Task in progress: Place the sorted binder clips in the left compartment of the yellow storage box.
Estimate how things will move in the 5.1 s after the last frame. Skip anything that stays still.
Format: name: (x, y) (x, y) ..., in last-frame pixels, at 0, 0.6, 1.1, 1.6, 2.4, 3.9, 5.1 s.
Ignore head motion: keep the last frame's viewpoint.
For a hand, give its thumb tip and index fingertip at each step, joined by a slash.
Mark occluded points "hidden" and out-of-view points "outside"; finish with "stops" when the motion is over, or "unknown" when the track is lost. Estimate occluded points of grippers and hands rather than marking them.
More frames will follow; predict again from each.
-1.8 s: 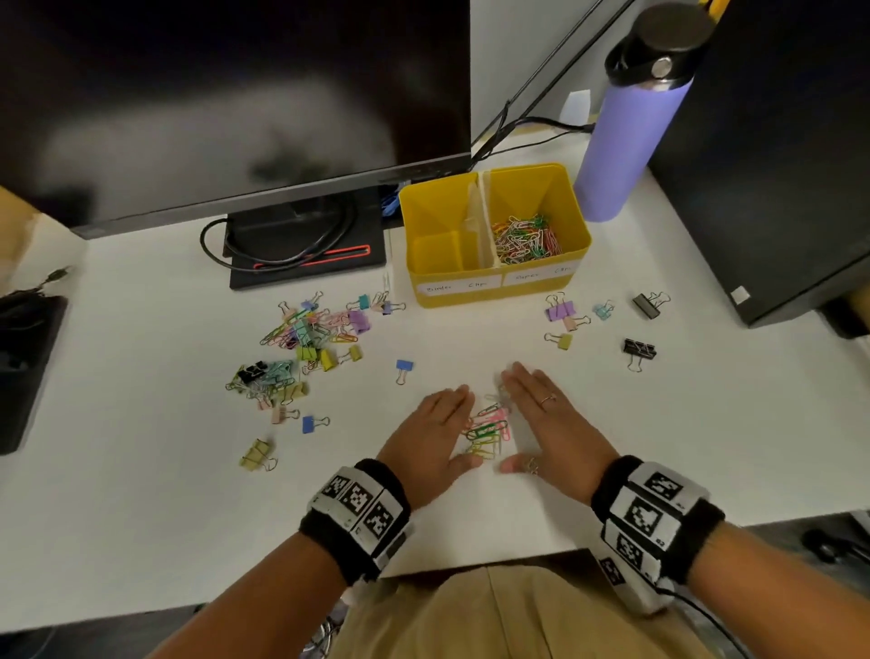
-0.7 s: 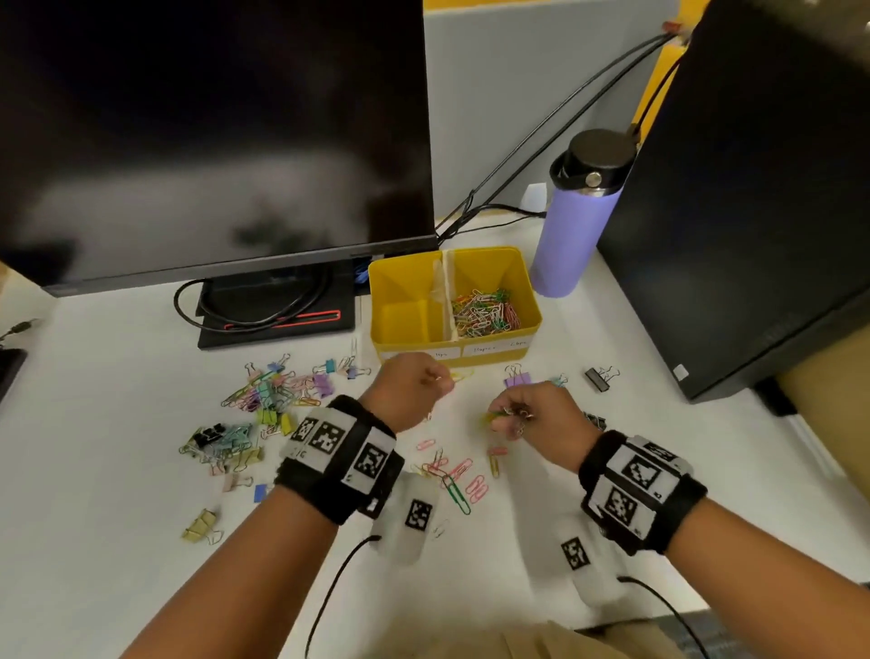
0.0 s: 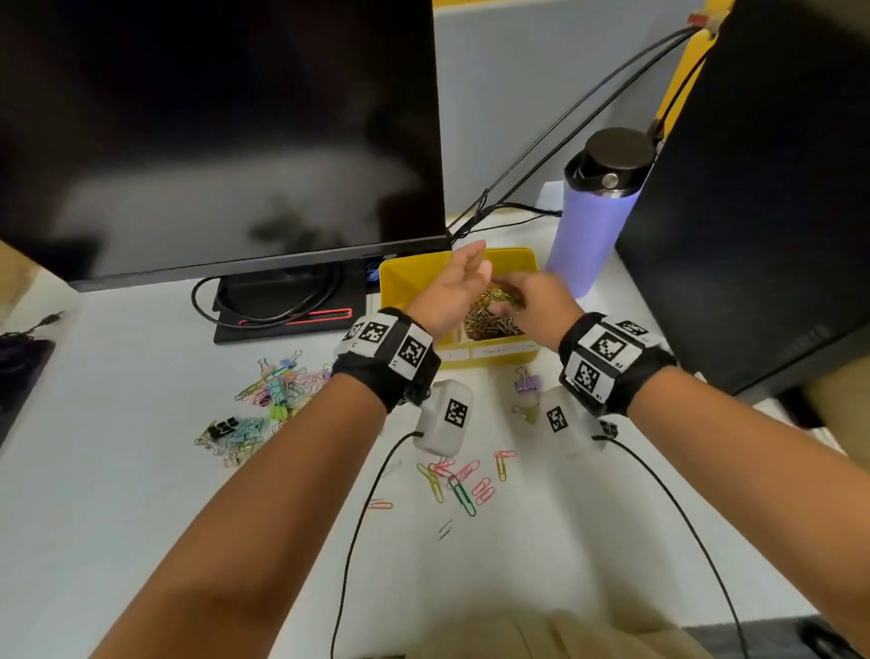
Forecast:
bunch of coloured paper clips: (459, 485) (459, 485) (458, 496) (448, 504) (449, 502) (435, 504) (504, 299)
left hand: (490, 267)/(487, 243) (386, 512)/(383, 490) (445, 500)/(447, 443) (429, 492)/(424, 487) (410, 494)/(412, 476) (417, 499)/(411, 476) (489, 275)/(480, 284)
right hand: (490, 305)/(490, 278) (487, 492)/(479, 459) (490, 516)/(478, 457) (466, 502)/(435, 465) (482, 473)/(462, 465) (459, 492)/(443, 476) (515, 296)/(507, 293)

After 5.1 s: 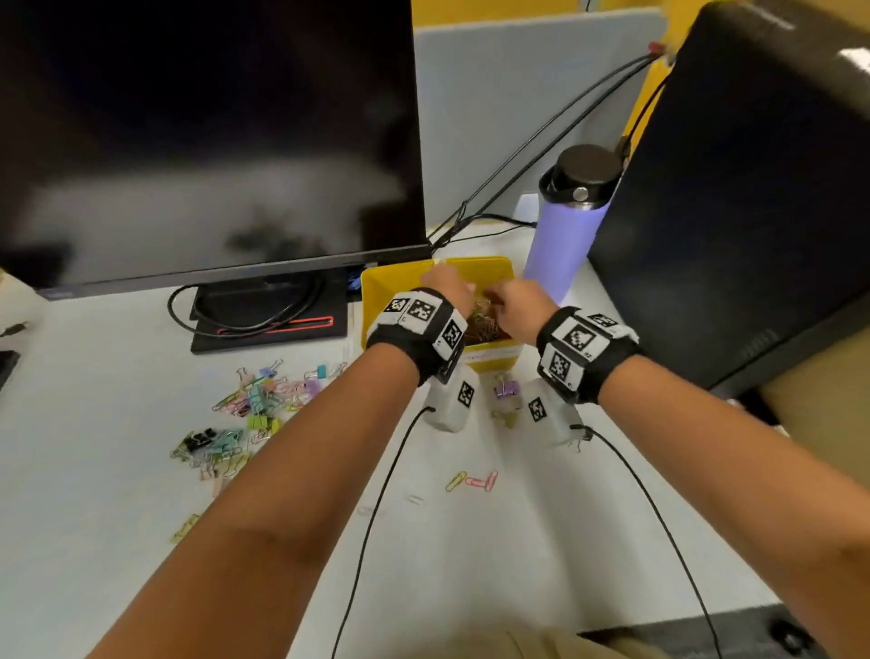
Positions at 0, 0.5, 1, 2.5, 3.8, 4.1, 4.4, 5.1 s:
black patterned binder clip: (200, 440) (200, 440) (200, 440) (200, 440) hidden (173, 483) (178, 482) (108, 490)
mint green binder clip: hidden hidden hidden hidden hidden (180, 452) (176, 448) (132, 489)
left hand: (468, 282)/(460, 291) (385, 457)/(391, 429) (365, 577)/(373, 550) (424, 468)/(439, 462) (218, 464)/(229, 470) (177, 452)/(173, 452) (169, 449)/(169, 446) (122, 489)/(132, 482)
right hand: (494, 302)/(486, 300) (499, 469)/(457, 451) (487, 475)/(464, 475) (519, 404)/(508, 423) (302, 427)/(296, 421) (272, 435)/(243, 410) (314, 436)/(295, 427) (307, 488)/(295, 481)

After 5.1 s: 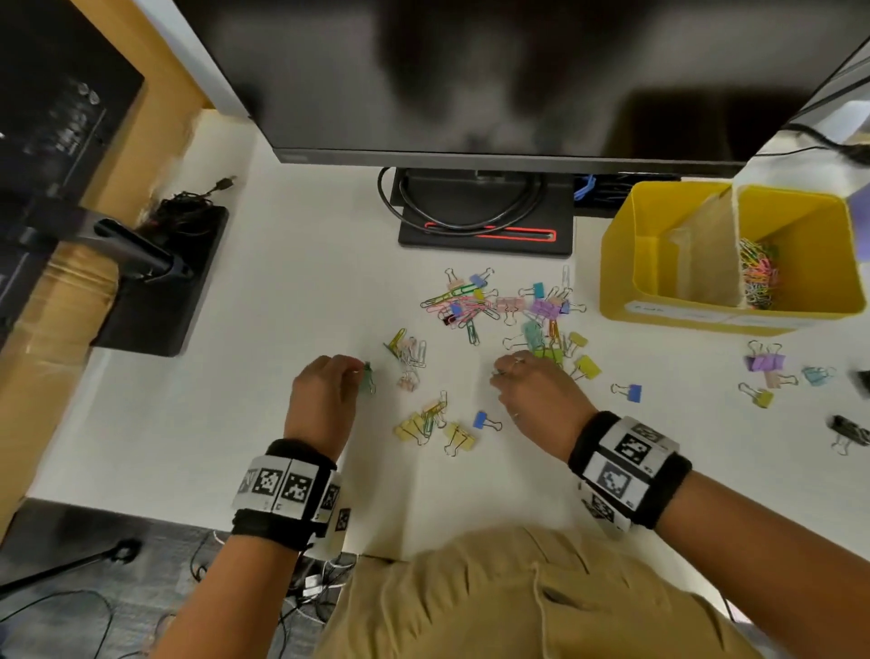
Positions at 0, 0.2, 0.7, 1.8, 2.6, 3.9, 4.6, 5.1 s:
blue binder clip: (483, 420) (482, 420) hidden (553, 410) stops
black patterned binder clip: (343, 373) (324, 370) stops
left hand: (356, 376)/(362, 371) (398, 395)/(389, 374) (393, 436)/(388, 407) (433, 403)/(434, 395) (384, 408)/(387, 405) (405, 373)/(390, 355) (429, 361)/(424, 341) (429, 359)/(438, 342)
right hand: (522, 415)/(509, 405) (500, 430)/(483, 410) (442, 408)/(425, 396) (770, 267)/(760, 277) (552, 469)/(535, 450) (461, 356)/(436, 353) (479, 367)/(457, 363) (504, 314)/(472, 291)

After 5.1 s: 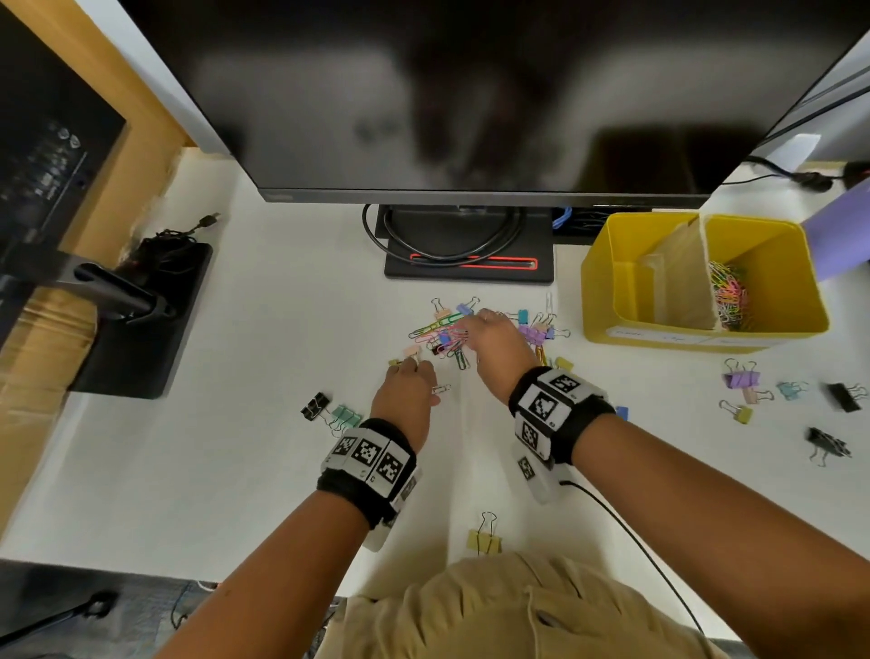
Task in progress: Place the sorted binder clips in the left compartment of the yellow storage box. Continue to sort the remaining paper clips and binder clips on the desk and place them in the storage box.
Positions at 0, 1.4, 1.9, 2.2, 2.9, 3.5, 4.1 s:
bunch of pink and green paper clips: (458, 342) (468, 366) (491, 362) (503, 342) (454, 334) (704, 283) (764, 304)
bunch of pale paper clips: hidden hidden (420, 344) (394, 316) (490, 302) (589, 288) (753, 271)
left hand: (420, 390)/(427, 372) (450, 394)/(442, 388) (430, 342)/(447, 352) (402, 287)/(410, 297) (424, 336)/(417, 324) (595, 296)/(585, 305) (757, 281)/(743, 245)
right hand: (492, 343)/(459, 321) (463, 370)/(470, 355) (489, 356)/(489, 362) (502, 338)/(502, 337) (467, 347)/(459, 340) (684, 285)/(677, 282) (774, 269)/(754, 266)

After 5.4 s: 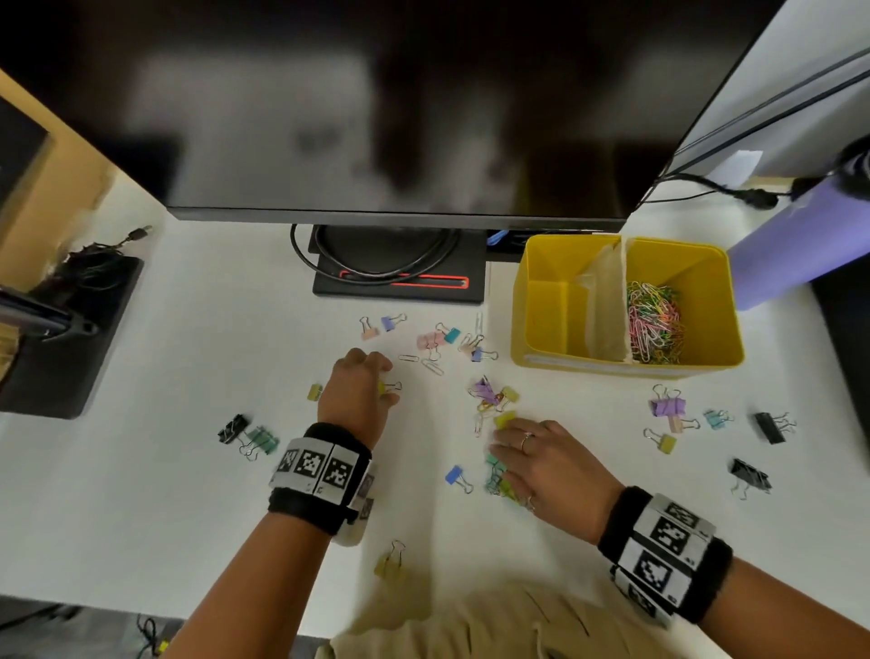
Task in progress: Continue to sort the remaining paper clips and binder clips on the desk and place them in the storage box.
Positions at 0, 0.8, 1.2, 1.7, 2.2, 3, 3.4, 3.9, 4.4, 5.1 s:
small teal binder clip: (715, 419) (715, 419) (715, 419) (715, 419) (715, 419) (715, 419) (715, 419) (715, 419) (715, 419) (697, 454)
bunch of green and yellow binder clips: (500, 478) (517, 487) stops
left hand: (394, 390)/(388, 364) (428, 378)/(431, 375) (431, 403)/(443, 393) (425, 395)/(427, 389) (446, 361)/(452, 361) (469, 333)/(482, 309) (466, 335)/(457, 332) (585, 312)/(579, 327) (707, 313)/(713, 287) (556, 462)/(568, 393)
right hand: (510, 499)/(500, 481) (560, 475)/(539, 449) (496, 417)/(482, 405) (504, 402)/(473, 392) (549, 405)/(550, 415) (501, 393)/(496, 366) (499, 393)/(493, 345) (665, 388)/(656, 392) (780, 351)/(758, 320) (725, 474)/(703, 438)

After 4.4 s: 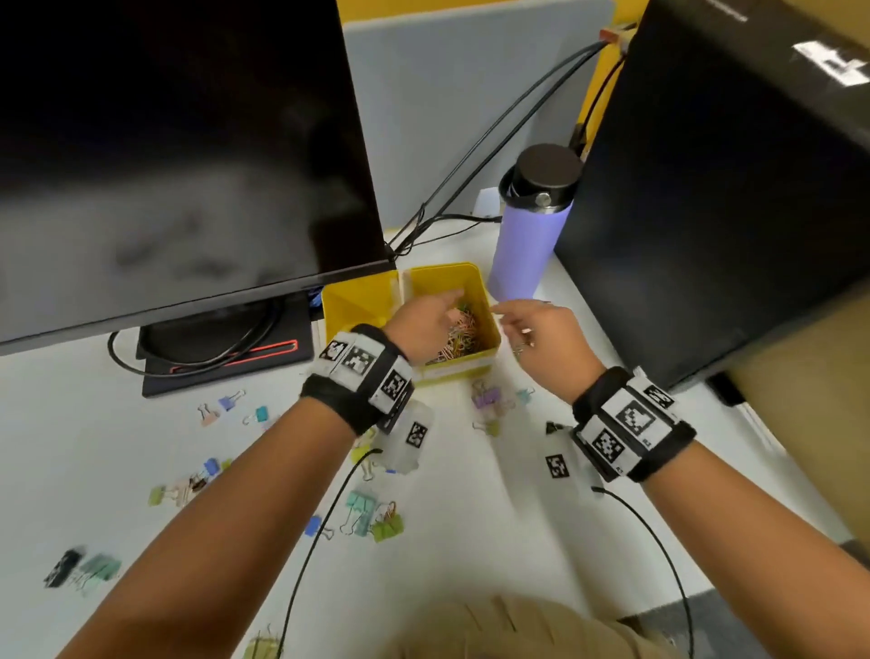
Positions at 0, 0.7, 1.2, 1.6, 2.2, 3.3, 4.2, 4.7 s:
large yellow binder clip: (262, 648) (262, 648) (262, 648) (262, 648) (262, 648) (262, 648) (262, 648) (259, 628)
black binder clip: hidden hidden hidden (479, 393) (375, 337) stops
black patterned binder clip: (555, 428) hidden hidden (471, 405) (356, 370) (356, 370) (356, 370) hidden
small teal binder clip: (523, 397) (523, 429) hidden hidden hidden hidden hidden hidden
bunch of green and yellow binder clips: (371, 515) (371, 515) (371, 515) (371, 515) (371, 515) (317, 480) (354, 347) (354, 347)
left hand: (455, 313)/(462, 292) (410, 479)/(404, 413) (412, 449)/(396, 425) (376, 413)/(371, 431) (339, 329)/(343, 338) (342, 481)/(331, 465) (321, 435)/(316, 406) (268, 636)/(262, 610)
right hand: (512, 325)/(494, 307) (539, 437)/(519, 413) (504, 431)/(489, 409) (472, 425)/(464, 407) (443, 350)/(409, 330) (487, 445)/(472, 434) (445, 406)/(421, 398) (478, 491)/(467, 494)

